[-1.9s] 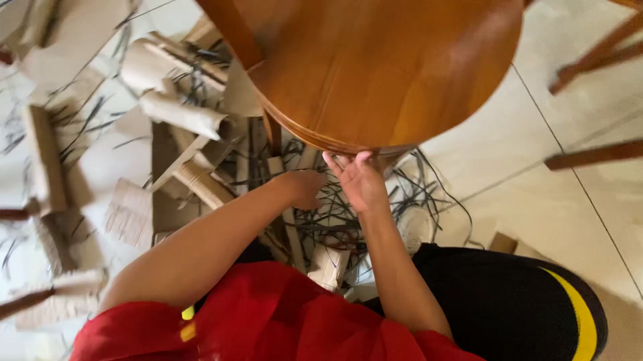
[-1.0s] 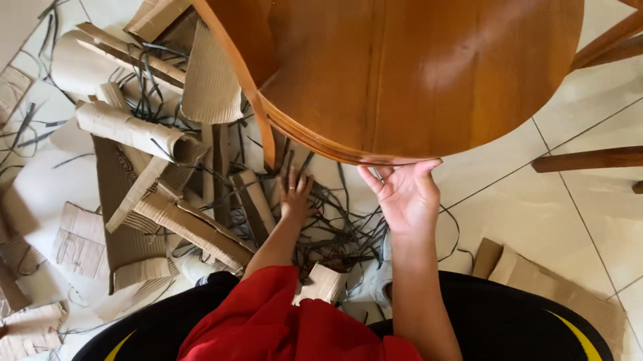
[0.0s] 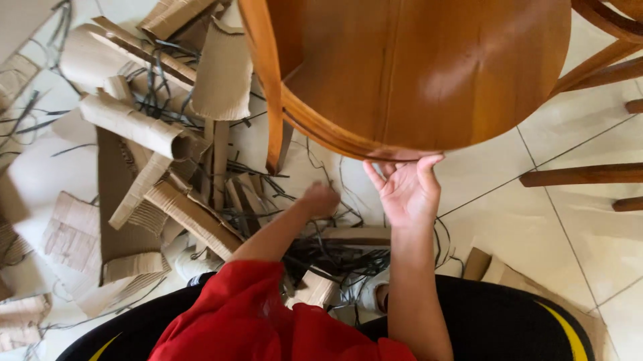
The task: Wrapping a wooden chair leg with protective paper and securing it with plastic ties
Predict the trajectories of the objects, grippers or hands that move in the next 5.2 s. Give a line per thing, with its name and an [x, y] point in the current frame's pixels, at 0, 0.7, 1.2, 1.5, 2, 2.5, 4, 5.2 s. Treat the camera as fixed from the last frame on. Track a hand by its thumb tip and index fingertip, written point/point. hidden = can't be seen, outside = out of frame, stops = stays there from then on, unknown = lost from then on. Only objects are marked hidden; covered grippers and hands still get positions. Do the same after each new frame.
round-seat wooden chair: [417, 68] outside [409, 64] [402, 65] [406, 81] [414, 64] [454, 18] [454, 18]
pale corrugated paper sheet: [223, 72] [223, 72] [223, 72] [223, 72] [223, 72] [223, 72] [256, 151] [290, 179]
long folded cardboard strip: [347, 237] [347, 237] [343, 250] [339, 239] stops
tangle of black plastic ties: [337, 259] [337, 259] [323, 272] [333, 261] stops
left hand: [335, 205]/[332, 200] [337, 235]/[355, 231] [300, 241]/[302, 234] [289, 224]/[277, 221] [282, 214]/[281, 214] [278, 191]/[278, 172] [312, 257]/[286, 167] [332, 218]/[340, 185]
right hand: [438, 153]/[407, 136] [455, 130]/[414, 108] [452, 144]/[417, 126] [455, 142]/[421, 126] [442, 147]/[413, 130] [465, 152]/[435, 139] [301, 193]/[306, 170] [384, 224]/[355, 210]

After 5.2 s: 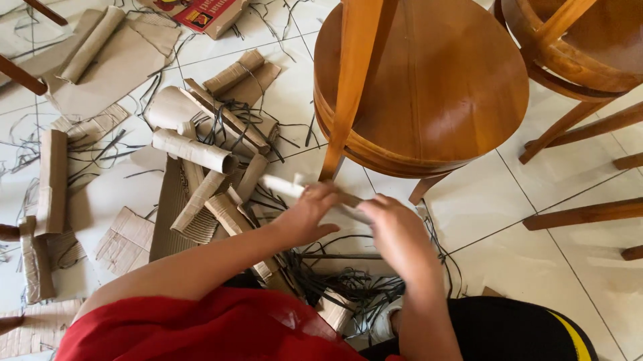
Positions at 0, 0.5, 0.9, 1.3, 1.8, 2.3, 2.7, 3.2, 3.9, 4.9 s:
pale corrugated paper sheet: [311, 193] [334, 194] [328, 174] [332, 178] [333, 192] [332, 197] [329, 193] [328, 190] [329, 188] [325, 184]
left hand: [340, 228]/[347, 202] [318, 193]/[319, 185] [330, 184]/[312, 149] [337, 180]/[323, 154] [335, 192]/[333, 170] [338, 192]/[333, 168] [326, 172]/[316, 157] [325, 171]/[321, 158] [323, 187]/[328, 160] [280, 223]/[289, 217]
right hand: [379, 225]/[357, 212] [365, 212]/[366, 198] [347, 187]/[364, 173] [371, 178]/[375, 168] [382, 193]/[381, 183] [381, 198]/[383, 189] [359, 192]/[366, 185] [357, 193]/[362, 186] [362, 198]/[367, 182] [310, 240]/[305, 241]

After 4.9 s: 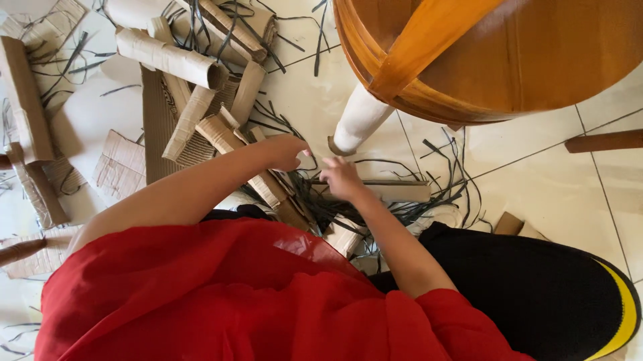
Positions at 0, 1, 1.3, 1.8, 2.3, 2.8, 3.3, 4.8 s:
black plastic tie: [313, 163] [338, 129] [331, 123] [341, 116] [391, 147] [361, 115] [356, 98] [362, 130]
left hand: [296, 164]/[306, 156] [300, 92]/[307, 101] [308, 82]/[314, 96] [330, 96]/[338, 107] [331, 134]/[332, 118] [360, 88]/[362, 84] [355, 105]/[352, 106] [366, 135]/[362, 132]
right hand: [328, 178]/[322, 179] [398, 169]/[377, 178] [376, 185]/[358, 190] [358, 150]/[358, 113] [442, 137]/[444, 140] [395, 109]/[395, 107] [392, 116]/[393, 111] [371, 128]/[371, 130]

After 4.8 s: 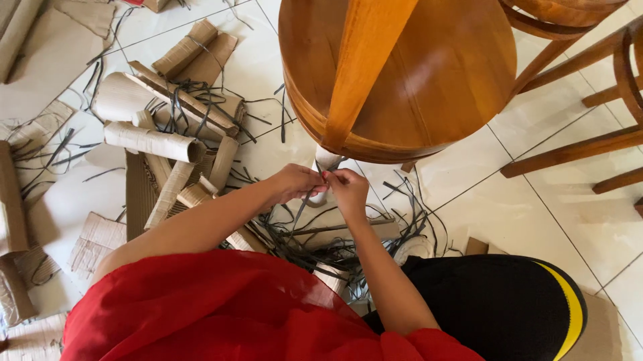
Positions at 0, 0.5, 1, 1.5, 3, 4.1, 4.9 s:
black plastic tie: [320, 178] [327, 176] [328, 180] [330, 175] [324, 167] [322, 163] [325, 161]
left hand: [324, 181]/[322, 179] [326, 184]/[326, 180] [312, 177]/[315, 177] [318, 175]/[308, 185] [313, 174]/[297, 186] [308, 155]/[294, 160] [313, 155]/[309, 156]
right hand: [327, 175]/[328, 177] [331, 172]/[330, 176] [336, 178]/[336, 180] [375, 169]/[372, 188] [360, 153]/[367, 168] [335, 177]/[354, 187] [335, 166]/[351, 180]

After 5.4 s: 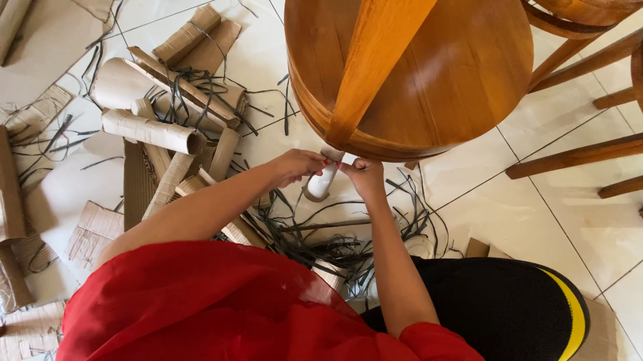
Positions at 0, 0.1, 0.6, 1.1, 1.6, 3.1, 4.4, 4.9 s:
black plastic tie: [331, 161] [330, 162] [330, 168] [329, 168] [322, 176] [325, 171] [334, 156] [329, 157]
left hand: [324, 167]/[323, 160] [325, 168]/[326, 160] [330, 166]/[328, 159] [329, 168]/[327, 159] [332, 167]/[328, 159] [323, 172]/[328, 165] [299, 165]/[306, 166] [275, 164]/[284, 132]
right hand: [341, 168]/[358, 180] [340, 167]/[358, 180] [343, 177]/[344, 164] [338, 184]/[337, 176] [314, 183]/[315, 170] [331, 170]/[332, 168] [380, 149]/[378, 152] [380, 180]/[373, 186]

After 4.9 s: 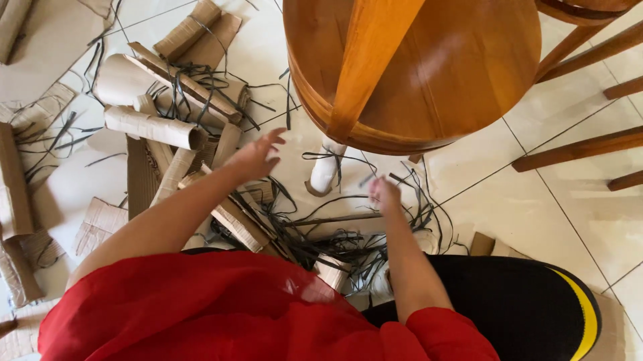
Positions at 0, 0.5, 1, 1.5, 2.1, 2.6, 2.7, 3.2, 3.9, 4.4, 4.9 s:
black plastic tie: hidden hidden [319, 216] [277, 181] [301, 174] [349, 173] [346, 171] [332, 195] [315, 191] [342, 195] [335, 176]
left hand: [276, 160]/[284, 128] [312, 164]/[321, 164] [307, 153]/[313, 141] [266, 176]/[277, 173] [280, 180]/[282, 189] [293, 179]/[293, 183] [279, 184]/[275, 182] [244, 192]/[236, 187] [279, 204]/[277, 207] [290, 195]/[294, 166] [306, 174]/[316, 157]
right hand: [384, 175]/[377, 181] [353, 204]/[353, 203] [331, 212]/[327, 212] [276, 198]/[271, 193] [326, 171]/[319, 163] [396, 177]/[400, 174] [409, 173]/[414, 170] [371, 207]/[378, 207] [343, 184]/[340, 182] [379, 157]/[377, 156] [334, 159]/[339, 156]

